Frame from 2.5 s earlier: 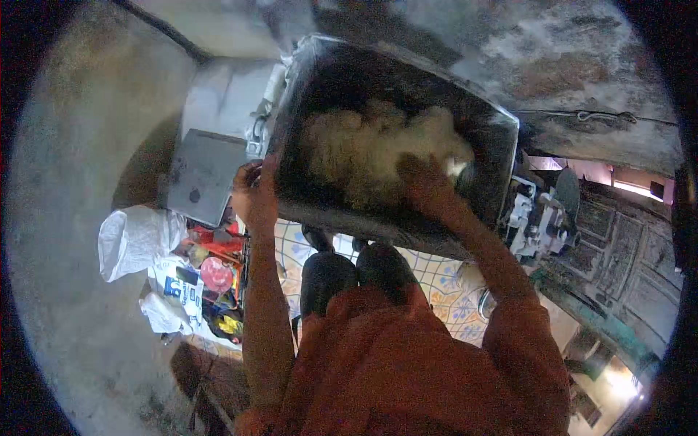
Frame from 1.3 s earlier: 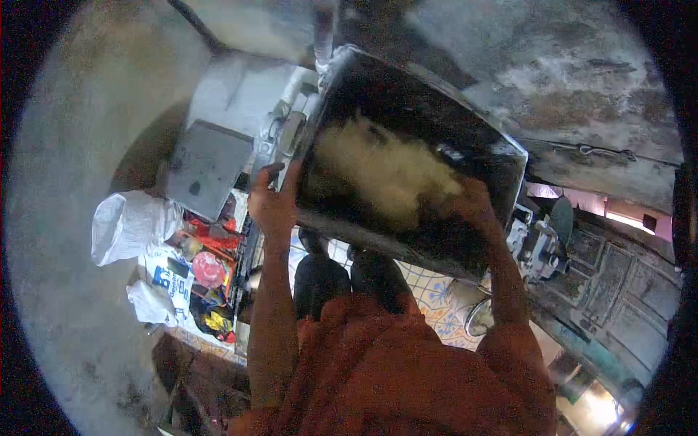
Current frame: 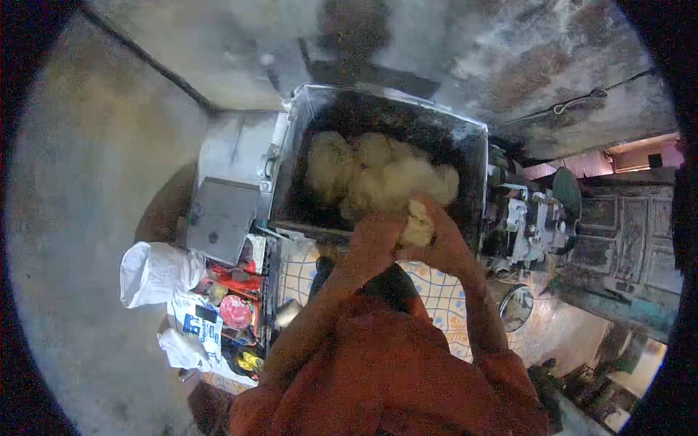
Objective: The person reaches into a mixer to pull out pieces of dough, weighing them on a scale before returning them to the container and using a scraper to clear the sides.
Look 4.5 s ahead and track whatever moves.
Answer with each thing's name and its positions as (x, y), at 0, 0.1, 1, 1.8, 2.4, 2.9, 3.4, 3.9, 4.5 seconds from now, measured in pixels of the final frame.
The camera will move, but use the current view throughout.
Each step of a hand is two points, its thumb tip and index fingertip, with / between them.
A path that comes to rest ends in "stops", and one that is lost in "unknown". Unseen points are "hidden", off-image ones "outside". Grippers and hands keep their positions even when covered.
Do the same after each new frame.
small piece of pale dough: (417, 225) (419, 224) (435, 230) (480, 133) (470, 186) (299, 212) (319, 215) (284, 209) hidden
left hand: (406, 244)/(399, 224) (409, 247)/(399, 223) (419, 227)/(420, 216) (376, 190)/(364, 161) (260, 198)/(253, 191) (262, 203)/(254, 190) (234, 213)/(247, 197) (225, 220)/(250, 190) (238, 205)/(256, 188)
right hand: (401, 246)/(417, 196) (404, 244)/(415, 206) (422, 242)/(434, 217) (485, 149)/(485, 134) (472, 209)/(463, 197) (306, 236)/(304, 232) (327, 235)/(324, 230) (285, 230)/(285, 230) (353, 234)/(357, 229)

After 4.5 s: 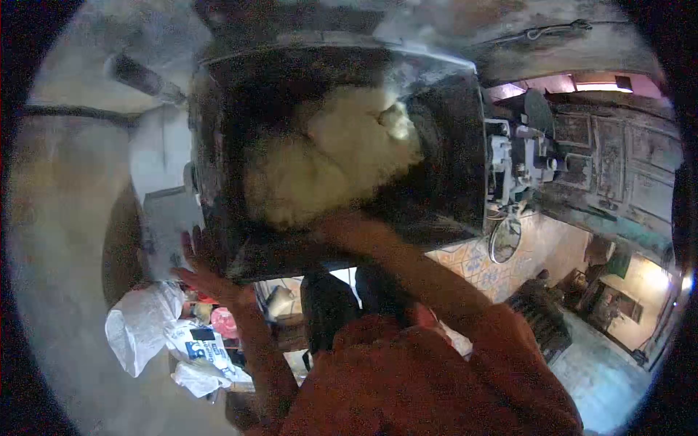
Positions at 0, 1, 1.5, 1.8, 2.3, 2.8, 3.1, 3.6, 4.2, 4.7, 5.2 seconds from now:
small piece of pale dough: hidden (449, 175) (455, 205) (448, 103) (434, 97) (454, 159) (422, 128) (352, 72) (420, 59) (197, 65) (460, 75)
left hand: (173, 275)/(186, 232) (196, 246)/(188, 236) (196, 245)/(185, 236) (201, 243)/(191, 234) (201, 243)/(190, 236) (201, 243)/(190, 236) (196, 245)/(188, 238) (198, 246)/(190, 242) (202, 235)/(192, 232) stops
right hand: (325, 237)/(327, 227) (459, 167)/(447, 156) (468, 186)/(460, 174) (463, 116)/(454, 104) (439, 104)/(436, 96) (467, 156)/(452, 145) (444, 83)/(426, 72) (379, 66)/(370, 57) (415, 54)/(423, 47) (223, 71)/(197, 59) (468, 75)/(466, 59)

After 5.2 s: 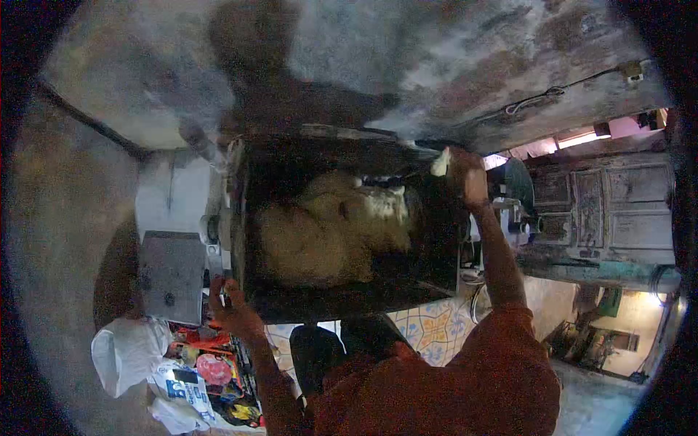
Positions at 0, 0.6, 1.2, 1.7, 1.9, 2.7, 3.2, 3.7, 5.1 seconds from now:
small piece of pale dough: (442, 163) (439, 173) (426, 243) (436, 255) (433, 209) hidden hidden hidden hidden
left hand: (228, 282)/(219, 278) (227, 282)/(222, 279) (225, 280)/(221, 279) (230, 281)/(225, 278) (228, 279)/(224, 278) (226, 277)/(213, 274) (229, 278)/(213, 278) (231, 276)/(214, 276) (420, 258)/(418, 236)
right hand: (448, 163)/(447, 149) (441, 178)/(444, 155) (426, 248)/(427, 241) (451, 257)/(458, 212) (432, 223)/(442, 193) (421, 240)/(419, 226) (351, 233)/(337, 217) (369, 264)/(362, 244) (420, 272)/(446, 211)

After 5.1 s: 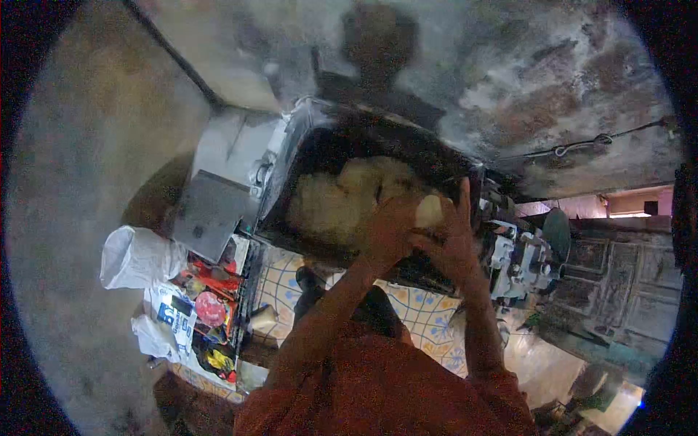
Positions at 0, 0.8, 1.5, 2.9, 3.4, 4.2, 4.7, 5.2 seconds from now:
small piece of pale dough: (429, 213) (485, 255) (310, 97) (293, 98) (295, 91) (301, 141) (287, 178) (267, 224)
left hand: (422, 226)/(424, 204) (398, 211)/(387, 184) (231, 326)/(227, 320) (216, 305)/(216, 297) (214, 321)/(212, 314) (216, 317)/(213, 311) (222, 314)/(221, 307) (224, 312)/(225, 308)
right hand: (415, 231)/(450, 182) (485, 259)/(487, 238) (306, 103)/(312, 87) (296, 113)/(299, 105) (282, 116)/(297, 94) (294, 151)/(298, 150) (291, 184)/(299, 182) (266, 233)/(269, 232)

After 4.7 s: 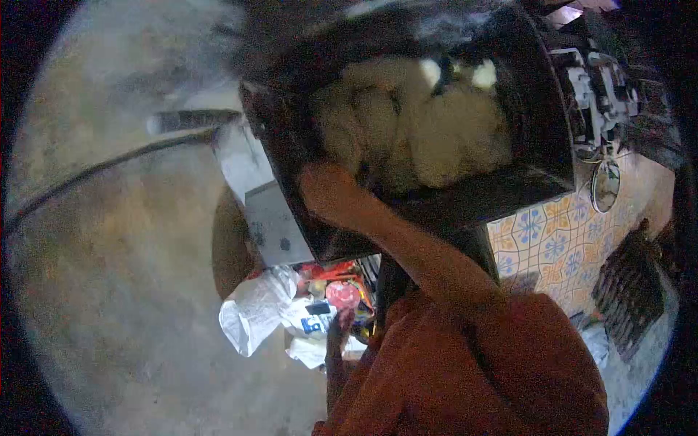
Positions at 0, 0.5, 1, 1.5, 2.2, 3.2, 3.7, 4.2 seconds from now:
small piece of pale dough: (305, 177) (330, 218) (264, 90) hidden hidden hidden (328, 74) (505, 55)
left hand: (351, 317)/(347, 311) (352, 315)/(351, 309) (351, 328)/(351, 324) (355, 318)/(352, 311) (356, 305)/(354, 299) (376, 299)/(374, 294) (432, 312)/(428, 309) (431, 299)/(429, 296)
right hand: (315, 179)/(322, 168) (336, 229)/(338, 223) (270, 102)/(271, 92) (288, 125)/(285, 120) (334, 209)/(336, 202) (430, 204)/(428, 186) (350, 65)/(333, 68) (528, 78)/(515, 69)

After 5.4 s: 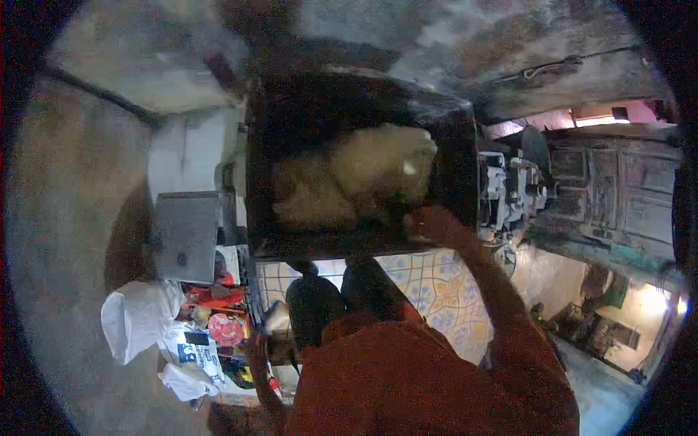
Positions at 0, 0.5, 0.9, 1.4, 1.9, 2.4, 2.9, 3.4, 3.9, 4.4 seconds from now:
left hand: (262, 342)/(259, 336) (299, 351)/(296, 347) (336, 367)/(331, 365) (291, 409)/(267, 402) (276, 409)/(273, 406) (297, 359)/(316, 343) (337, 328)/(324, 301) (308, 352)/(303, 342) (313, 364)/(313, 359) (295, 349)/(294, 347)
right hand: (407, 230)/(414, 223) (431, 161)/(430, 141) (429, 178)/(426, 149) (267, 393)/(248, 362) (277, 401)/(260, 366) (318, 356)/(301, 352) (450, 184)/(442, 180) (399, 160)/(392, 148) (325, 283)/(326, 277) (251, 295)/(248, 291)

